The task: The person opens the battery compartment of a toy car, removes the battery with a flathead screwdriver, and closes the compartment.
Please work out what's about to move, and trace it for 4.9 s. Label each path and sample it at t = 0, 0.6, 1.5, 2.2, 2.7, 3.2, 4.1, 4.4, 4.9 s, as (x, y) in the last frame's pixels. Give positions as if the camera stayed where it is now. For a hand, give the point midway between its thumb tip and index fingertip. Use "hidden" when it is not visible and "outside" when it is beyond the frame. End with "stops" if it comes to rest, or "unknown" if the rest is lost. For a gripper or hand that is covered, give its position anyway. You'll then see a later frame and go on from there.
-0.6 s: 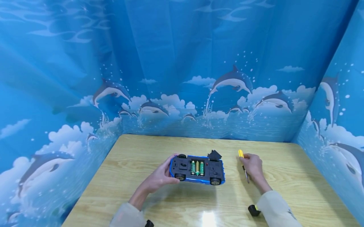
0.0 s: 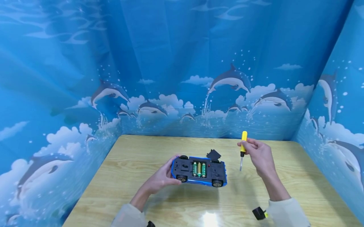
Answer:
blue toy car: (199, 171) (202, 173) (205, 174) (204, 175) (206, 177) (208, 179) (205, 170) stops
yellow-handled screwdriver: (243, 149) (224, 146) (211, 146) (208, 147) (209, 146) (211, 148) (221, 152) (220, 155) (219, 158)
green and gold AA battery: (195, 169) (198, 170) (200, 172) (200, 173) (202, 175) (204, 176) (201, 167) stops
green and gold AA battery: (199, 170) (202, 171) (205, 173) (204, 174) (206, 176) (208, 177) (205, 168) stops
left hand: (179, 168) (182, 169) (185, 171) (185, 171) (186, 173) (188, 174) (184, 168) stops
right hand: (242, 140) (227, 139) (213, 140) (206, 141) (207, 140) (210, 140) (221, 147) (219, 151) (219, 157)

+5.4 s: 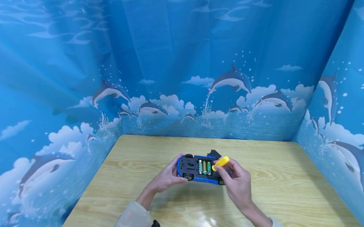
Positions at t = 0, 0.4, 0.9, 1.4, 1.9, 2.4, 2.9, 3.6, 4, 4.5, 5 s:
blue toy car: (204, 169) (204, 169) (203, 169) (202, 169) (204, 173) (205, 173) (206, 174) (208, 177) (208, 179) (203, 176) (200, 174)
yellow-handled screwdriver: (218, 165) (215, 170) (211, 180) (211, 184) (227, 160) (223, 160) (224, 153) (220, 147) (219, 148) (236, 143) (252, 147)
green and gold AA battery: (200, 166) (200, 167) (199, 167) (198, 167) (200, 170) (201, 171) (202, 172) (204, 174) (203, 176) (199, 173) (196, 172)
green and gold AA battery: (205, 167) (204, 167) (204, 167) (202, 167) (204, 171) (206, 172) (206, 173) (209, 175) (208, 177) (203, 174) (200, 173)
right hand: (216, 165) (212, 171) (207, 182) (208, 184) (226, 160) (224, 159) (223, 151) (218, 143) (217, 143) (236, 136) (252, 140)

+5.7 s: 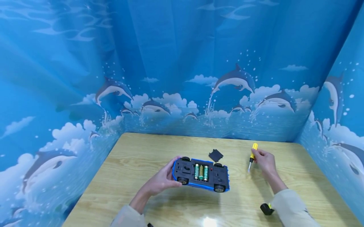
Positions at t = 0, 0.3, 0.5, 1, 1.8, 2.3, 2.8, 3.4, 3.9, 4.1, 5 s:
yellow-handled screwdriver: (253, 156) (251, 158) (249, 161) stops
right hand: (252, 151) (251, 154) (250, 156) (249, 157) (247, 158) (247, 158) (248, 158) (252, 152) (241, 149) (229, 152) (204, 166)

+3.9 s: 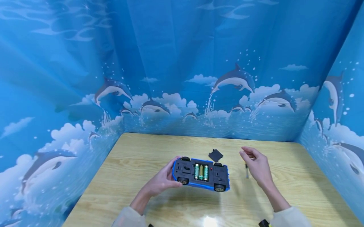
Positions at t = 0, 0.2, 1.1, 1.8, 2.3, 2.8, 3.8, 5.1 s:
blue toy car: (201, 174) (201, 174) (202, 175) (202, 176) (202, 178) (203, 178) (201, 175) (193, 167)
green and gold AA battery: (197, 171) (197, 172) (199, 173) (199, 174) (200, 176) (200, 176) (215, 164) (233, 175)
green and gold AA battery: (201, 172) (202, 173) (204, 175) (203, 178) (204, 181) (204, 181) (202, 174) (194, 166)
left hand: (180, 170) (180, 171) (182, 172) (183, 173) (184, 174) (184, 174) (181, 172) (173, 165)
right hand: (241, 149) (229, 152) (203, 166) (198, 171) (199, 172) (199, 172) (214, 162) (232, 172)

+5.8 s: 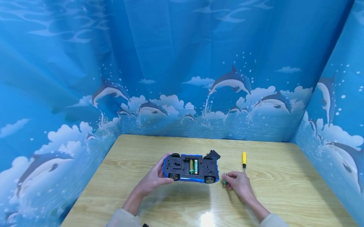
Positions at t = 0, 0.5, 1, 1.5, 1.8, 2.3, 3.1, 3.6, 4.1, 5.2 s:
blue toy car: (191, 168) (191, 169) (192, 171) (193, 172) (192, 172) (191, 171) (191, 172) (193, 173) (195, 174) (197, 174)
green and gold AA battery: (191, 166) (192, 168) (192, 169) (193, 170) (193, 171) (192, 170) (191, 170) (194, 171) (196, 172) (199, 173)
left hand: (170, 167) (170, 167) (171, 168) (172, 170) (172, 170) (171, 170) (171, 170) (173, 171) (176, 171) (178, 172)
right hand: (223, 178) (221, 179) (223, 179) (223, 178) (226, 173) (231, 162) (212, 164) (199, 173) stops

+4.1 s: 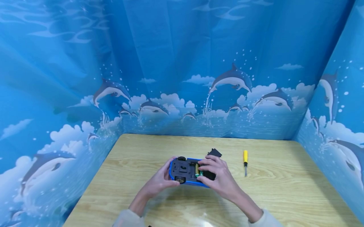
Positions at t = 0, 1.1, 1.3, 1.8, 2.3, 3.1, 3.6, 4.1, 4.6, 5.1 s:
green and gold AA battery: (197, 170) (199, 171) (199, 173) (200, 174) (200, 175) (203, 178) (208, 167) (229, 159) (238, 166) (236, 175)
right hand: (197, 175) (198, 173) (197, 175) (198, 179) (198, 177) (199, 181) (207, 167) (229, 157) (238, 162) (236, 172)

